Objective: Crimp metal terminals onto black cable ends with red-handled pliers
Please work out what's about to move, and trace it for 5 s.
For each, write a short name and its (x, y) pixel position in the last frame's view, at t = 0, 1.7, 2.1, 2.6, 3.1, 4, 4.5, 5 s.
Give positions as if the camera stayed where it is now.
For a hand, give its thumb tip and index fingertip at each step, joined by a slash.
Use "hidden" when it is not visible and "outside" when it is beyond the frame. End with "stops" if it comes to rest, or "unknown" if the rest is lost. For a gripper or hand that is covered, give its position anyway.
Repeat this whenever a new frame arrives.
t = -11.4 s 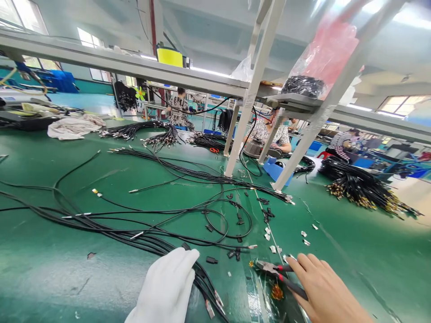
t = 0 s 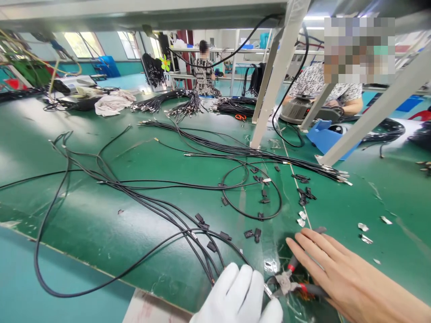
red-handled pliers: (292, 283) (296, 290) (293, 290) (287, 280) (283, 276) (284, 277) stops
left hand: (264, 305)/(270, 298) (257, 306)/(266, 300) (265, 309)/(266, 303) (258, 315)/(269, 305) stops
right hand: (332, 278)/(289, 247) (329, 280)/(296, 255) (331, 287)/(296, 258) (320, 275)/(284, 241) (307, 267)/(273, 236) (297, 264)/(281, 244) (295, 262)/(291, 251) (301, 263)/(302, 261)

